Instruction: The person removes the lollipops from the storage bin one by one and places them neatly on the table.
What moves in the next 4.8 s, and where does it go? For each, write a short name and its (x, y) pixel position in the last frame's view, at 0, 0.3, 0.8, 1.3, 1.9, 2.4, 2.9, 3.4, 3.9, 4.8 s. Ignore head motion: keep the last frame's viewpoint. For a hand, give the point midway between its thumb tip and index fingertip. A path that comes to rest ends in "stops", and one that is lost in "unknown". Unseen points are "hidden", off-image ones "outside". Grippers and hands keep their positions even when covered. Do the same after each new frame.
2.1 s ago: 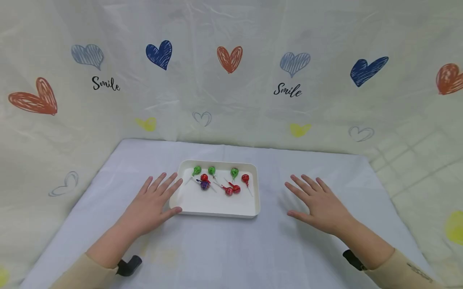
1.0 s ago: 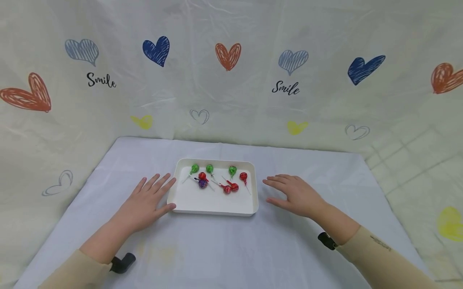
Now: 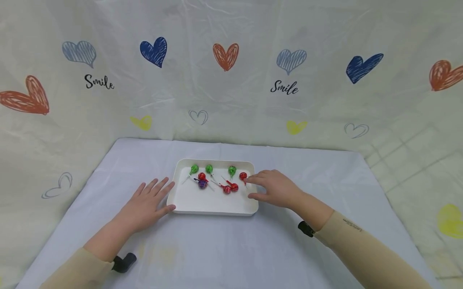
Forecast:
red lollipop: (233, 187) (233, 187) (233, 187) (233, 186) (235, 183) (244, 178) (267, 180) (280, 186) (279, 198) (278, 199)
right hand: (253, 191) (249, 189) (241, 189) (239, 190) (241, 187) (250, 182) (274, 184) (287, 191) (287, 202) (286, 200)

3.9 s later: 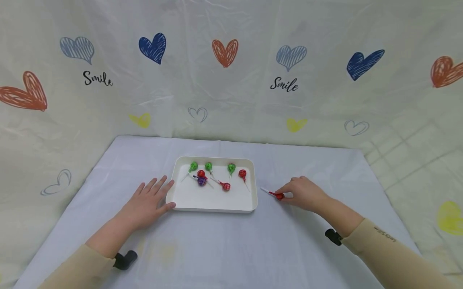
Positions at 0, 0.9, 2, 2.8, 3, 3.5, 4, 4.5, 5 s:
red lollipop: (278, 196) (278, 197) (280, 194) (278, 192) (275, 192) (272, 192) stops
right hand: (286, 199) (286, 198) (286, 197) (284, 195) (281, 194) (279, 194) stops

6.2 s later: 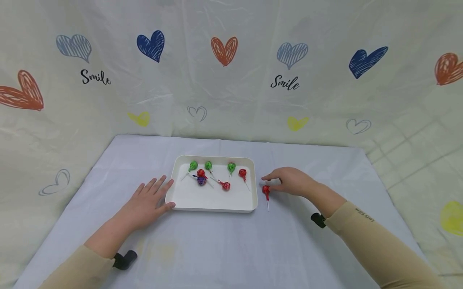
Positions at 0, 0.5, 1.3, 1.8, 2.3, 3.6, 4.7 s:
right hand: (272, 186) (264, 179) (240, 181) (232, 186) (230, 188) (236, 193) (236, 191)

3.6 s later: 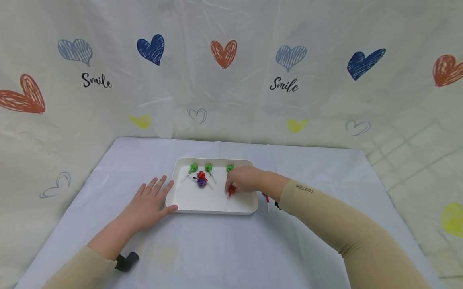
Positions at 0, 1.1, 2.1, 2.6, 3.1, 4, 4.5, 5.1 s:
red lollipop: (231, 190) (231, 190) (233, 183) (243, 177) (274, 181) (275, 192) stops
right hand: (235, 194) (236, 193) (239, 184) (250, 178) (279, 181) (281, 191) (280, 192) (279, 187)

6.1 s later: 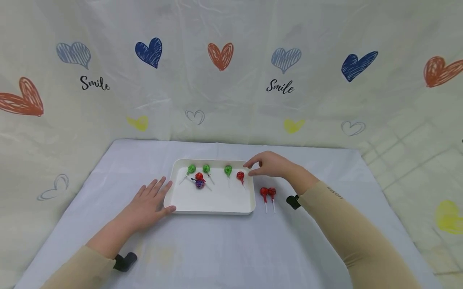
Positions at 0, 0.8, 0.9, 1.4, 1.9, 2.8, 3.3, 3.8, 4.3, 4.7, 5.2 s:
red lollipop: (240, 177) (240, 177) (240, 177) (240, 176) (241, 174) (256, 168) (272, 177) (285, 188) (281, 194) stops
right hand: (253, 172) (245, 175) (245, 175) (244, 177) (247, 174) (262, 168) (279, 178) (291, 188) (286, 193) stops

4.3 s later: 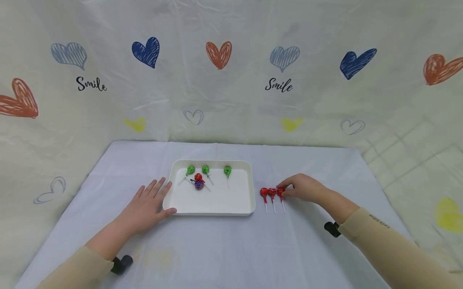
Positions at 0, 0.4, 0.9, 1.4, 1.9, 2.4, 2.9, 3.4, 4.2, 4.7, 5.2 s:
right hand: (287, 193) (285, 193) (285, 190) (287, 191) (286, 192) (285, 194) (284, 193) (284, 187) (260, 175) (243, 171) (236, 172)

